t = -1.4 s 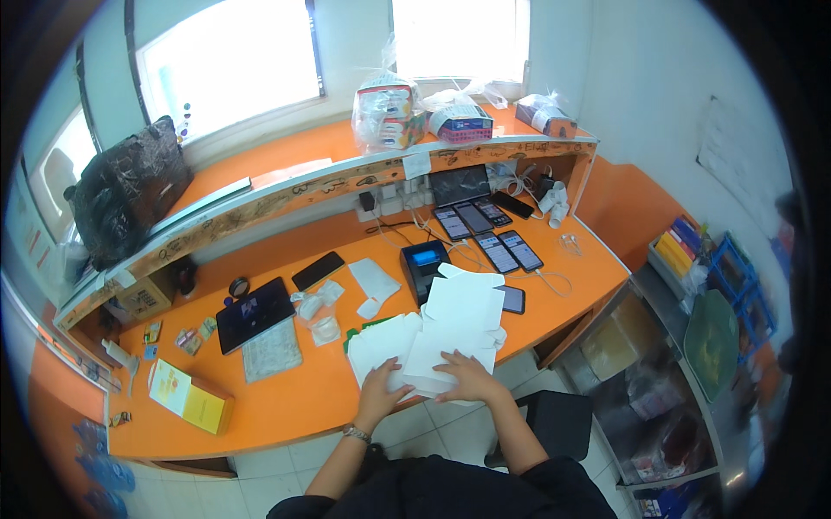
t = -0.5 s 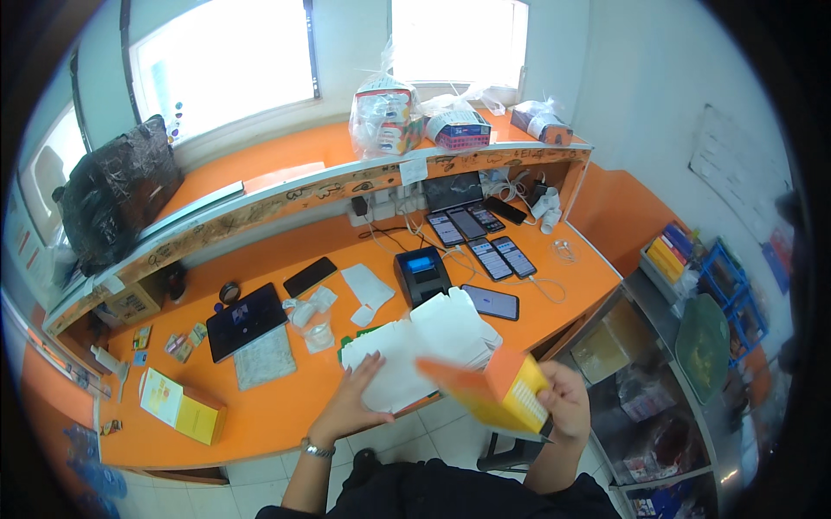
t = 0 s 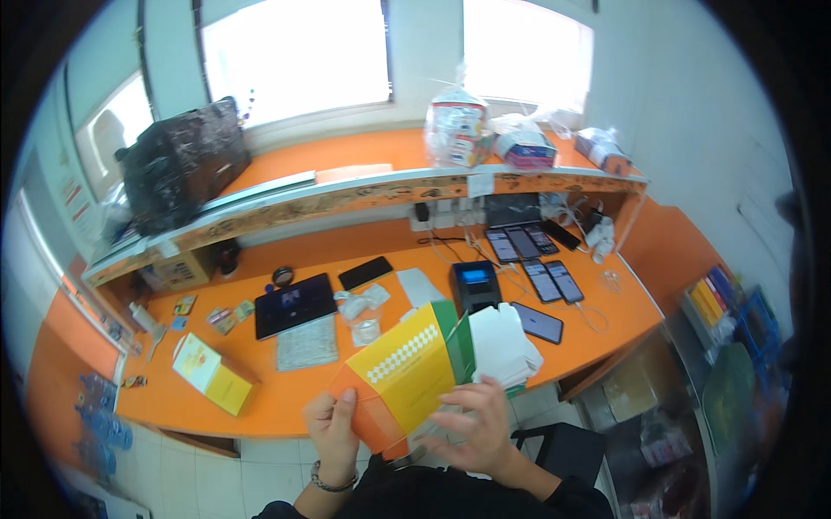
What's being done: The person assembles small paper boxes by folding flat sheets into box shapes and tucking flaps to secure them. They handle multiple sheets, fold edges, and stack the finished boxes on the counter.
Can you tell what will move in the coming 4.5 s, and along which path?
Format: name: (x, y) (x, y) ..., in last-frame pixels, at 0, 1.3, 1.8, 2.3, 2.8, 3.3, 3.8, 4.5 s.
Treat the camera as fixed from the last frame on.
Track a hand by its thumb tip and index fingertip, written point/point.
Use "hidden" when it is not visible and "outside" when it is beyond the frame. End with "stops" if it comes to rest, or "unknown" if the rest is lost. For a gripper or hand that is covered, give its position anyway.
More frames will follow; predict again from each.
yellow, green and orange paper box sheet: (400, 372) (160, 464) (148, 492) (213, 516) outside outside outside (233, 516)
left hand: (357, 398)/(361, 386) (191, 480)/(186, 478) (174, 515)/(169, 508) outside outside outside outside outside
right hand: (427, 433)/(434, 404) (187, 475)/(186, 473) (181, 517)/(166, 508) (216, 490)/(210, 477) outside/(325, 517) outside outside (260, 499)/(251, 480)

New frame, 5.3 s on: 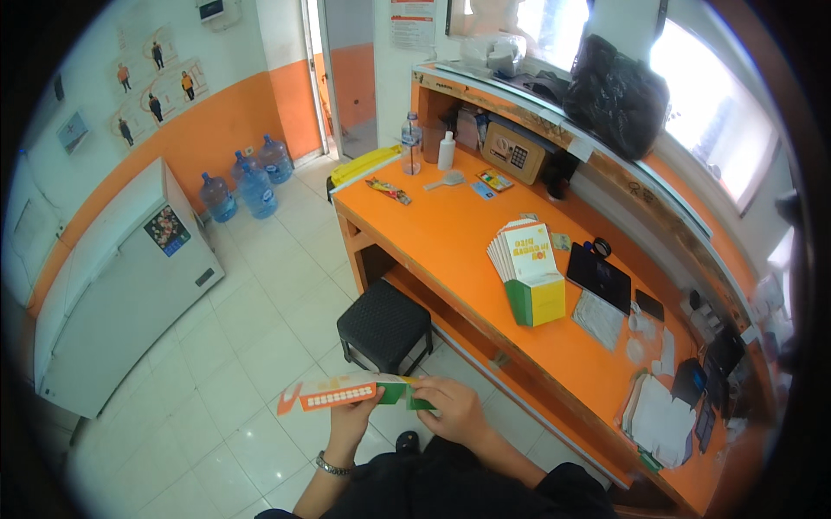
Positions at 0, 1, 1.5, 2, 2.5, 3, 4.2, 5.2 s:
yellow, green and orange paper box sheet: (357, 392) (376, 380) (442, 416) (548, 506) outside (525, 516) (422, 470) (401, 487)
left hand: (381, 390)/(378, 380) (412, 398)/(407, 382) (475, 442)/(481, 430) (543, 510)/(540, 506) outside outside (381, 471)/(387, 468) (395, 418)/(406, 407)
right hand: (421, 405)/(416, 395) (420, 399)/(417, 383) (485, 449)/(488, 448) outside outside outside (391, 491)/(391, 496) (428, 508)/(431, 504)

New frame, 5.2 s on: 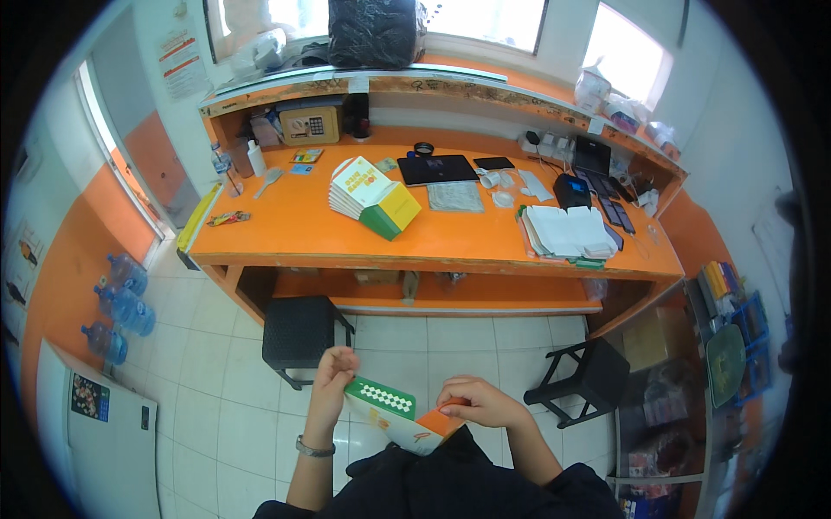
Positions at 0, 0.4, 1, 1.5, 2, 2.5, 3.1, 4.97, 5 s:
yellow, green and orange paper box sheet: (405, 415) (452, 366) (478, 302) (489, 281) (475, 278) (382, 275) (358, 242) (391, 189) (382, 190)
left hand: (351, 368)/(351, 353) (446, 364)/(450, 356) (471, 298)/(470, 299) (482, 290)/(489, 291) (476, 286)/(476, 288) (376, 275)/(370, 273) (326, 241)/(325, 228) (397, 197)/(397, 180) (385, 194)/(384, 180)
right hand: (441, 411)/(441, 408) (466, 350)/(466, 348) (502, 294)/(499, 288) (510, 287)/(511, 284) (489, 290)/(491, 286) (391, 299)/(383, 251) (389, 256)/(396, 235) (400, 239)/(415, 202) (391, 239)/(404, 202)

